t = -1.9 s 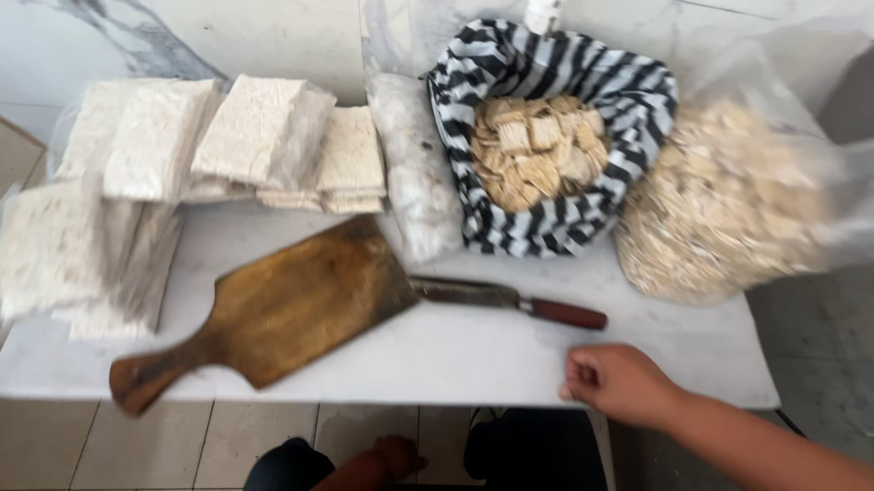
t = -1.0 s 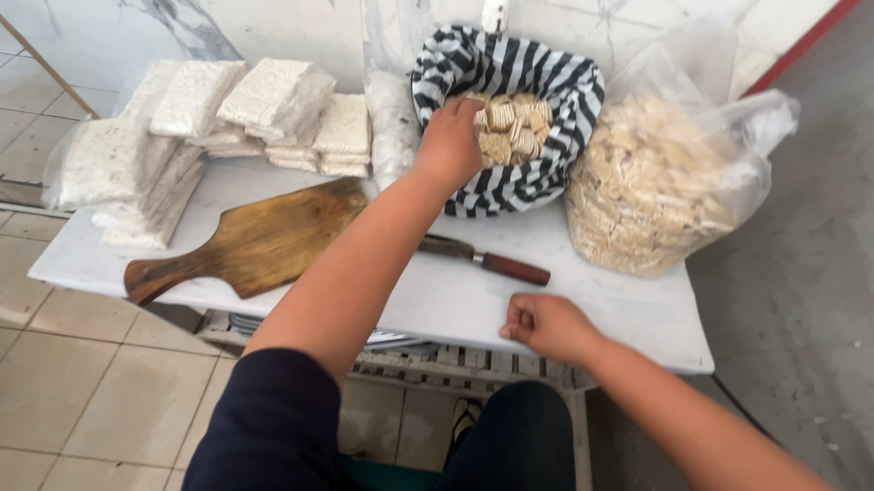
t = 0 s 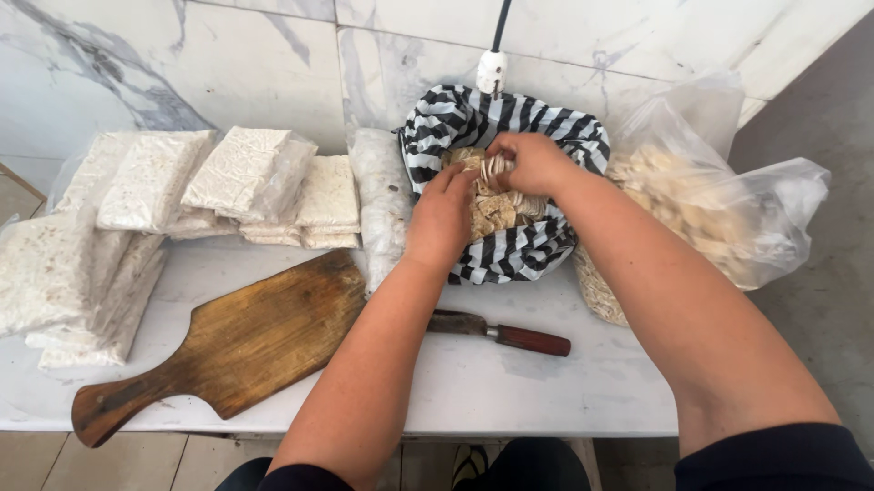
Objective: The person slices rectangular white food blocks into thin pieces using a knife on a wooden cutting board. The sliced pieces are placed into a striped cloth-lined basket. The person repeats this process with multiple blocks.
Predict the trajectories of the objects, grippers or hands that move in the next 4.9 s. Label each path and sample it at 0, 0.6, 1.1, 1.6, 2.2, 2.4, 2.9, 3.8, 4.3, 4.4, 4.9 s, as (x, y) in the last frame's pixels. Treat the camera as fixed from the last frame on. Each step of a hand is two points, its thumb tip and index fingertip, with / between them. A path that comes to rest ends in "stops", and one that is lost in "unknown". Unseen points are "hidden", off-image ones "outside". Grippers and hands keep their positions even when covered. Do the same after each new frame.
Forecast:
knife with wooden handle: (485, 329) (485, 329) (485, 329) (485, 329) (485, 329) (485, 329) (485, 329) (483, 325) (501, 314) (478, 312) (440, 313)
wooden cutting board: (253, 337) (253, 337) (253, 337) (253, 337) (253, 337) (253, 337) (253, 337) (271, 346) (280, 347) (287, 353) (236, 364)
bunch of tempeh slices: (497, 168) (481, 161) hidden hidden hidden hidden hidden hidden hidden hidden hidden
left hand: (467, 195)/(474, 170) (466, 190)/(470, 166) (477, 205)/(479, 175) (469, 196)/(473, 161) (484, 197)/(492, 174) (488, 193)/(495, 169) (480, 202)/(492, 181) (238, 370)/(217, 344) (226, 391)/(206, 357) (236, 393)/(216, 357) (112, 279)/(27, 256)
right hand: (494, 189)/(492, 157) (519, 198)/(500, 144) (522, 155)/(514, 142) (502, 152)/(492, 120) (522, 293)/(521, 280) (524, 343)/(522, 328) (602, 386)/(601, 366) (526, 355)/(523, 316) (536, 338)/(534, 327) (520, 336)/(519, 333) (465, 364)/(468, 341)

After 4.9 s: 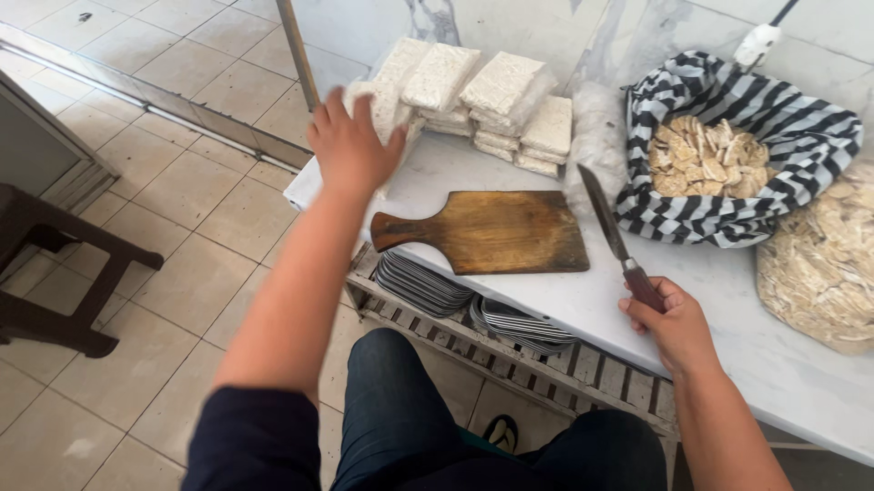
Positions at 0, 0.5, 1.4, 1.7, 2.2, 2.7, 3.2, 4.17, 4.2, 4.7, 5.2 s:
knife with wooden handle: (619, 248) (610, 261) (569, 296) (561, 294) (546, 294) (540, 293) (534, 293) (556, 282) (555, 284) (545, 298) (544, 301)
white tempeh block: (376, 109) (385, 97) (518, 217) (533, 226) (531, 228) (519, 228) (521, 225) (542, 205) (541, 204) (527, 196) (526, 195)
left hand: (399, 129)/(365, 94) (393, 117)/(360, 86) (505, 212)/(508, 199) (517, 220)/(520, 208) (510, 221)/(518, 210) (498, 222)/(508, 212) (499, 217)/(507, 210) (510, 189)/(523, 194) (508, 188)/(521, 193) (497, 182)/(504, 187) (498, 180)/(501, 188)
right hand: (621, 303)/(627, 287) (622, 308)/(616, 293) (574, 334)/(560, 308) (574, 325)/(562, 290) (557, 321)/(550, 286) (551, 318)/(542, 284) (549, 316)/(544, 279) (566, 306)/(562, 269) (565, 308)/(561, 271) (555, 324)/(549, 288) (555, 324)/(548, 288)

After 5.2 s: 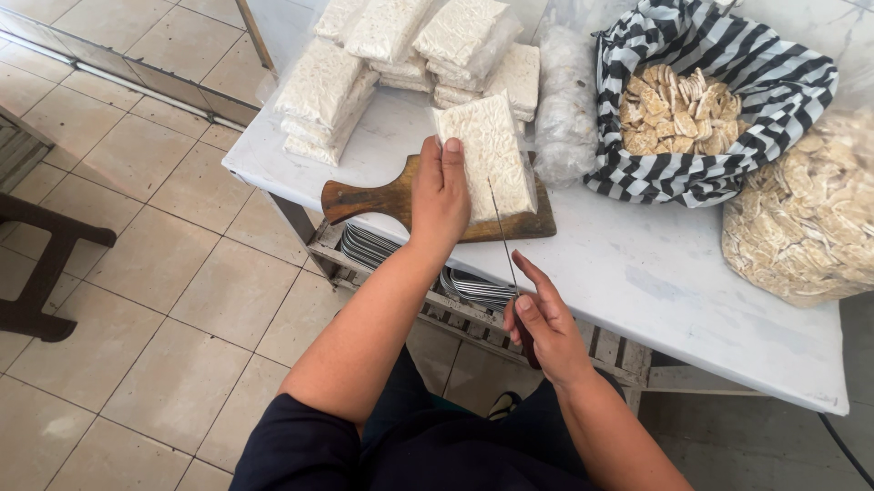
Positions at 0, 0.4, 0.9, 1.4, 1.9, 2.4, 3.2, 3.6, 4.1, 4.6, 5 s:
knife with wooden handle: (509, 270) (510, 271) (507, 263) (507, 249) (510, 242) (518, 241) (521, 250) (521, 269) (524, 273) (516, 253) (521, 233)
white tempeh block: (486, 158) (487, 159) (489, 164) (489, 169) (501, 183) (513, 194) (523, 220) (514, 216) (515, 220) (518, 221) (535, 245)
left hand: (455, 143)/(460, 152) (455, 144)/(461, 152) (461, 152)/(463, 155) (458, 155)/(463, 160) (473, 169)/(478, 172) (486, 180)/(489, 185) (498, 181)/(501, 177) (487, 173)/(494, 171) (480, 175)/(500, 172) (482, 177)/(502, 177) (500, 198)/(518, 201)
right hand: (521, 294)/(514, 256) (520, 295)/(515, 257) (515, 283)/(511, 246) (517, 270)/(518, 235) (520, 264)/(521, 231) (528, 266)/(521, 248) (531, 276)/(520, 281) (534, 296)/(528, 269) (537, 297)/(532, 272) (536, 282)/(528, 264) (534, 253)/(527, 241)

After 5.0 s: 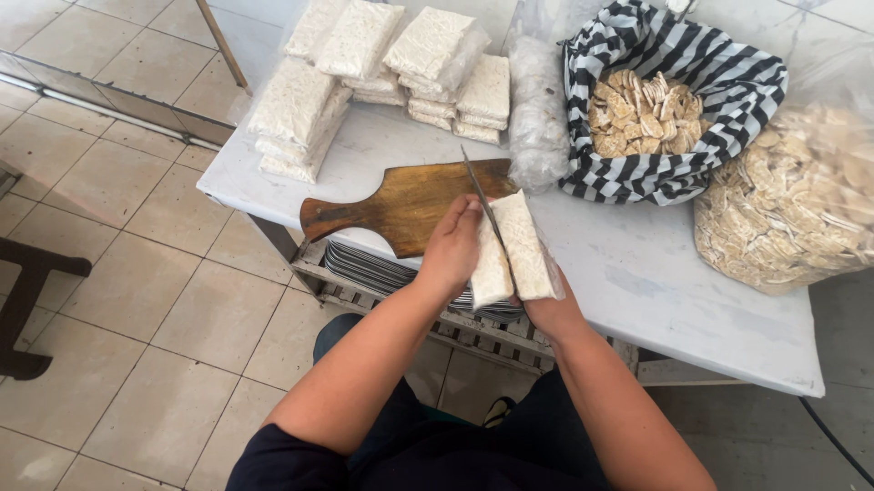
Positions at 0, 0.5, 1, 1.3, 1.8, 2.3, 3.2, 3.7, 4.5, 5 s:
knife with wooden handle: (498, 239) (494, 239) (529, 197) (538, 178) (588, 154) (604, 175) (632, 193) (592, 188) (554, 175) (578, 145)
white tempeh block: (512, 250) (504, 246) (496, 220) (507, 204) (520, 190) (549, 191) (576, 199) (510, 207) (509, 198) (512, 161)
white tempeh half block: hidden hidden hidden hidden hidden (457, 212) (438, 185) stops
clear plastic wrapper: hidden hidden hidden hidden hidden (497, 200) (534, 200) (486, 214) (492, 201) (422, 160)
left hand: (475, 205)/(493, 207) (468, 204)/(484, 206) (489, 221)/(475, 211) (488, 224)/(488, 203) (498, 234)/(489, 213) (465, 189)/(471, 158) (523, 189)/(506, 166) (487, 177)/(484, 180) (481, 161)/(475, 167) (407, 120)/(402, 149)
right hand: (511, 258)/(504, 246) (508, 251)/(502, 236) (532, 229)/(525, 191) (527, 212)/(532, 199) (568, 180)/(563, 188) (588, 192)/(578, 199) (616, 211)/(598, 212) (537, 225)/(560, 192) (514, 209)/(525, 188) (539, 161)/(548, 165)

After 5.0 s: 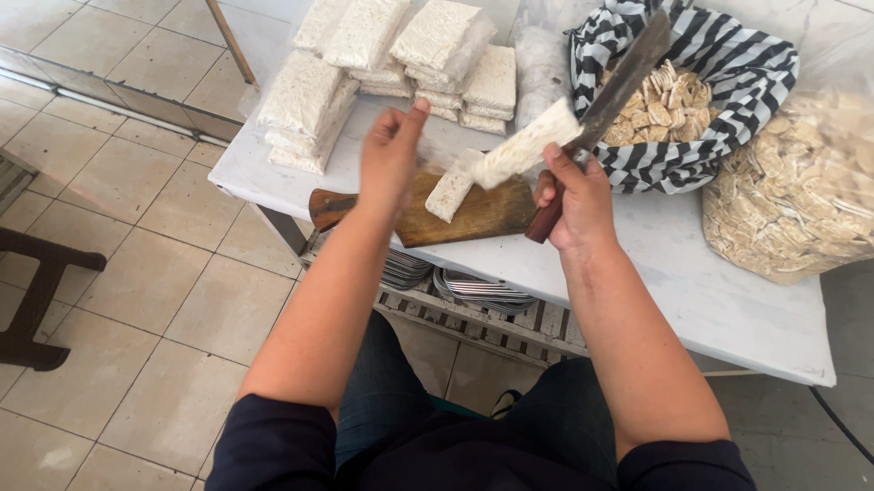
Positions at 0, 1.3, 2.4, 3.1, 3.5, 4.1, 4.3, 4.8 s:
knife with wooden handle: (591, 132) (548, 187) (593, 182) (587, 142) (579, 138) (592, 129) (598, 116) (601, 103)
white tempeh block: (526, 145) (481, 164) stops
clear plastic wrapper: (434, 147) (416, 204) (504, 169) (536, 154) hidden hidden hidden hidden
clear bag stuffed with plastic wrappers: (541, 82) (541, 82) (541, 82) (561, 96) (554, 93) (558, 82) (561, 79) (562, 73)
left hand: (420, 107)/(414, 136) (439, 169)/(425, 147) (505, 178)/(505, 166) (528, 175)/(526, 137) (538, 157)/(533, 141) (555, 133)/(549, 134) (557, 136)/(550, 138) (544, 110)/(540, 111)
right hand: (552, 148)/(560, 152) (515, 214)/(515, 196) (558, 183)/(587, 160) (554, 167)/(567, 151) (544, 162)/(562, 156) (553, 152)/(571, 144) (559, 136)/(591, 131) (563, 118)/(607, 102)

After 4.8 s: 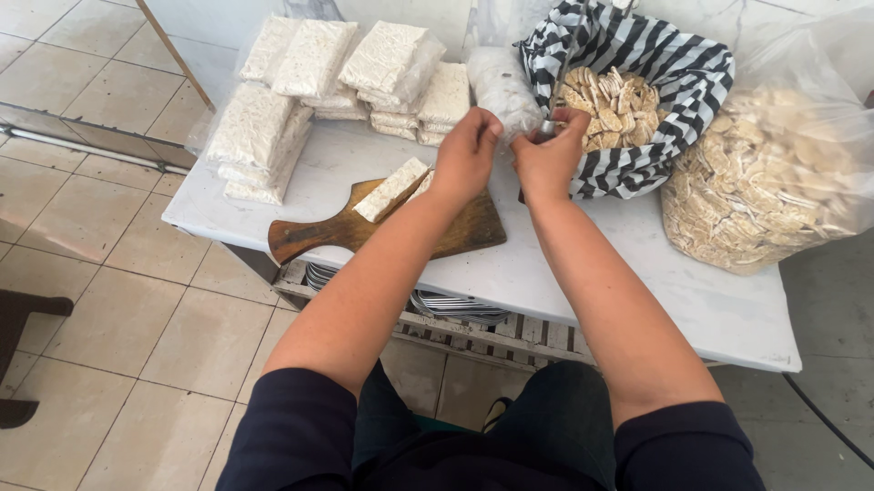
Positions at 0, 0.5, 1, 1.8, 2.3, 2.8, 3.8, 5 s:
knife with wooden handle: (550, 116) (546, 116) (537, 85) (515, 207) (490, 243) (468, 238) (477, 234) (476, 259)
white tempeh block: (422, 187) (422, 187) (422, 187) (422, 187) (401, 229) (382, 217) (416, 205) (414, 201)
white tempeh half block: (391, 190) (391, 190) (391, 190) (391, 190) (408, 202) (396, 195) (412, 188) (411, 187)
clear bag stuffed with plastic wrappers: (503, 95) (502, 99) (494, 95) (494, 124) stops
left hand: (495, 127)/(492, 128) (497, 128)/(493, 123) (503, 138)/(501, 135) (462, 213)/(429, 163) (425, 253)/(408, 198) (416, 240)/(401, 193) (436, 224)/(424, 190) (436, 224)/(424, 194)
right hand: (515, 133)/(556, 114) (509, 133)/(550, 114) (512, 122)/(552, 96) (512, 230)/(517, 187) (498, 263)/(494, 237) (474, 263)/(468, 233) (491, 253)/(485, 234) (491, 280)/(484, 267)

